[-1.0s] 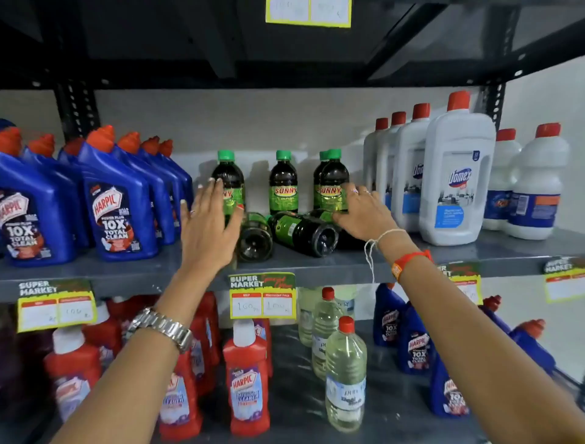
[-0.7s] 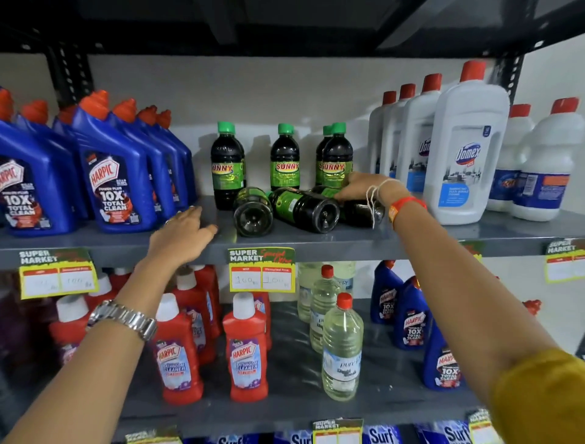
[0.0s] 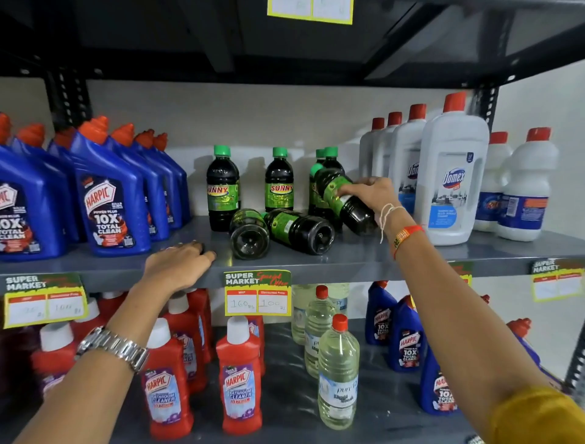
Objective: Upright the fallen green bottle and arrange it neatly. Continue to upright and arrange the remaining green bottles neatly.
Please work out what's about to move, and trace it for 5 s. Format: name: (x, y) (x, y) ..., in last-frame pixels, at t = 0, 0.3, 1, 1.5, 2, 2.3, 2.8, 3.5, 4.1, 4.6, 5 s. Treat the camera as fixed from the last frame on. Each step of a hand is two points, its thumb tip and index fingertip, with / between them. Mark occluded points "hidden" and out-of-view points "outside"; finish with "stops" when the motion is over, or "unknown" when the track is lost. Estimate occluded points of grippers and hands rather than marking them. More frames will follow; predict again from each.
dark Sunny bottle with green cap: (343, 200) (353, 174) (359, 200) (353, 199) stops
dark Sunny bottle with green cap: (298, 231) (298, 231) (298, 231) (298, 231) (298, 231) (298, 231) (296, 232) (295, 186) (290, 199) stops
left hand: (206, 257)/(205, 256) (202, 258)/(206, 253) (203, 257)/(208, 250) (195, 263)/(204, 250) (195, 263)/(206, 250) (195, 266)/(216, 243) (214, 255)/(204, 255) (213, 255)/(200, 260) (212, 256)/(200, 257) stops
right hand: (331, 195)/(349, 188) (348, 174)/(353, 174) (331, 213)/(378, 196) (345, 217)/(359, 206) (335, 221)/(363, 200) (338, 208)/(374, 186) (278, 234)/(290, 217) (274, 190)/(300, 171) (271, 211)/(313, 174) (279, 219)/(304, 193) (288, 222)/(298, 197)

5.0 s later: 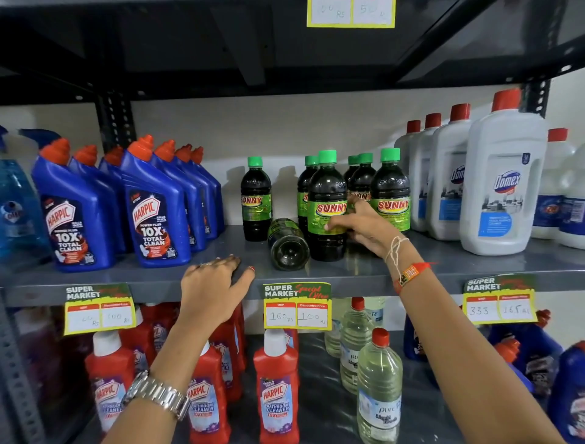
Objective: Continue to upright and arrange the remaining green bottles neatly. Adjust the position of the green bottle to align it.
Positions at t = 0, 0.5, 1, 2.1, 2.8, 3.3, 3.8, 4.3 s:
dark Sunny bottle with green cap: (287, 244) (287, 244) (289, 246) (246, 210) stops
left hand: (251, 267)/(238, 266) (245, 272)/(230, 260) (243, 273)/(226, 270) (243, 273)/(225, 276) (243, 273)/(227, 264) (242, 273)/(226, 266) (243, 272)/(226, 258) (264, 252)/(247, 230)
right hand: (324, 233)/(334, 206) (263, 229)/(278, 198) (255, 236)/(274, 219) (224, 221)/(266, 189) (239, 225)/(269, 201) (230, 228)/(263, 201) (256, 227)/(291, 189) (317, 244)/(356, 206)

